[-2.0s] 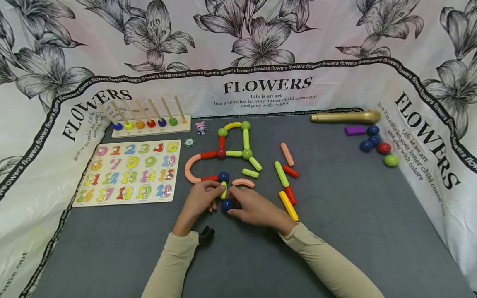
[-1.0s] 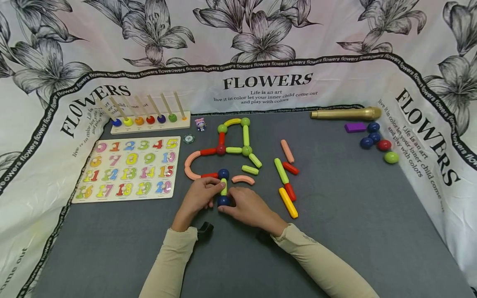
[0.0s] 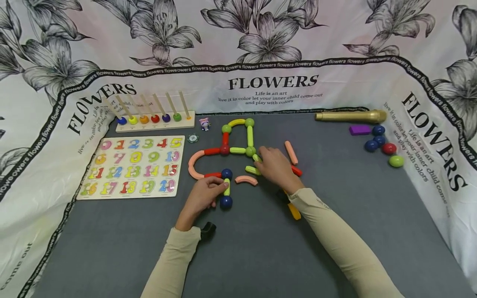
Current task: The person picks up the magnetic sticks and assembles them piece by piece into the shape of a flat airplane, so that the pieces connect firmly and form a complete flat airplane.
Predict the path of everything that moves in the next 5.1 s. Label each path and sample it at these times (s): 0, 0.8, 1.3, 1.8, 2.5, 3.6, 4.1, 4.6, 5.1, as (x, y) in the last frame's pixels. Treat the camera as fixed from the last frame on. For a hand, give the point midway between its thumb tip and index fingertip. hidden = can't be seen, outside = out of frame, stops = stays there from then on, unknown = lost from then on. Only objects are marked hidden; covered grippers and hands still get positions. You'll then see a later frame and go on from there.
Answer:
short green magnetic stick: (256, 158) (260, 157) (262, 158) (266, 160) stops
curved peach magnetic stick: (247, 179) (247, 179) (247, 179) (242, 179) (245, 197) (241, 210) (244, 209) stops
left hand: (231, 183) (231, 183) (232, 183) (231, 183) (231, 182) (231, 183) (234, 192) (248, 211) (249, 211)
right hand: (261, 159) (262, 158) (260, 165) (250, 181) (250, 202) (253, 211) (255, 209) (266, 201) (328, 157)

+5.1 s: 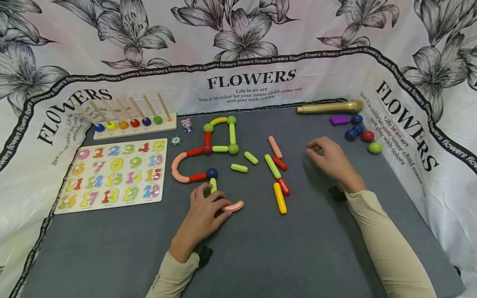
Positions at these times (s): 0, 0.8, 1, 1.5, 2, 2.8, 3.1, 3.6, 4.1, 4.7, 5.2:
blue magnetic ball: (351, 135) (350, 136) (349, 139) (327, 145) (298, 158) (250, 192) (242, 197) (240, 201) stops
right hand: (309, 149) (349, 136) (352, 138) (328, 146) (299, 160) (254, 194) (246, 199) (243, 173) (239, 168) (244, 175) (243, 167)

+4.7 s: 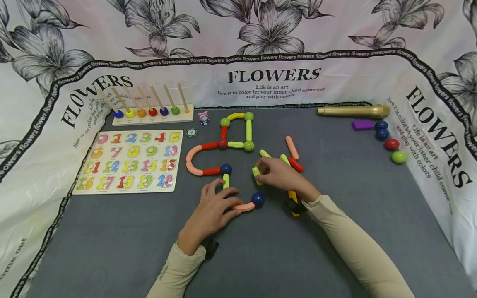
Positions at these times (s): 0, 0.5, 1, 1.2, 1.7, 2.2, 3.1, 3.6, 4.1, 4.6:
short green magnetic stick: (257, 175) (256, 165) (254, 161) stops
long yellow magnetic stick: (293, 199) (293, 199) (293, 199) (293, 199) (294, 201) (284, 193) (258, 182) stops
right hand: (259, 174) (259, 166) (269, 162) (283, 170) (295, 197) (285, 188) (263, 177) (272, 170) (350, 140) (382, 132)

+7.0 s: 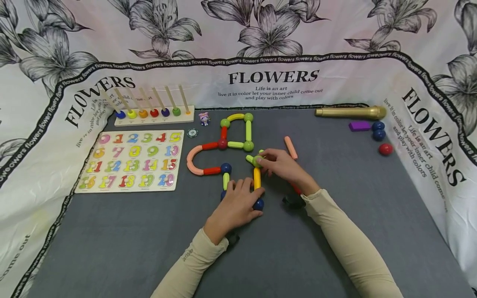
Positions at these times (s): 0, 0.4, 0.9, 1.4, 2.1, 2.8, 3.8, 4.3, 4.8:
short green magnetic stick: (262, 152) (262, 152) (262, 152) (262, 152) (262, 152) (262, 152) (262, 152) (265, 153) (277, 145)
short green magnetic stick: (250, 159) (250, 159) (251, 158) (247, 157) (240, 157) (237, 168) stops
straight peach magnetic stick: (291, 147) (291, 147) (291, 147) (291, 147) (291, 147) (291, 147) (291, 147) (297, 144) (303, 140)
left hand: (267, 201) (268, 202) (268, 201) (226, 175) (229, 180) stops
right hand: (260, 159) (256, 161) (258, 154) (252, 160) (243, 158) (241, 169) (279, 156) (269, 155) (284, 147)

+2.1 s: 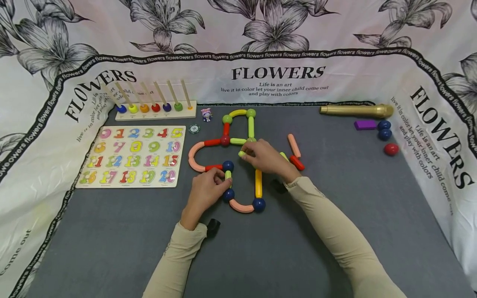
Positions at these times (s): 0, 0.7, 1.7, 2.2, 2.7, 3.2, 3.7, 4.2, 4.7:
short green magnetic stick: (269, 153) (269, 153) (269, 153) (268, 151) (280, 143) stops
short green magnetic stick: (243, 155) (240, 166) stops
straight peach magnetic stick: (294, 145) (294, 145) (294, 145) (301, 142) (307, 139) (312, 137) (306, 137) (280, 140) (265, 146)
right hand: (245, 156) (244, 167) (282, 155) (273, 153) (288, 145) (314, 141) (308, 143) (283, 143) (270, 147)

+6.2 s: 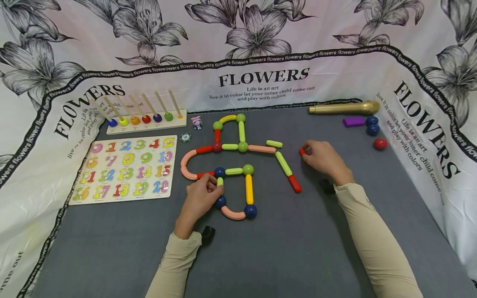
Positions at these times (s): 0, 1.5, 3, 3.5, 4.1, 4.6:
short red magnetic stick: (303, 152) (315, 153) stops
long green magnetic stick: (283, 163) (267, 167) (268, 166) (266, 163) stops
short red magnetic stick: (295, 184) (286, 163) hidden hidden hidden (309, 167)
right hand: (305, 152) (284, 165) (290, 163) (279, 160) (303, 151) (365, 139)

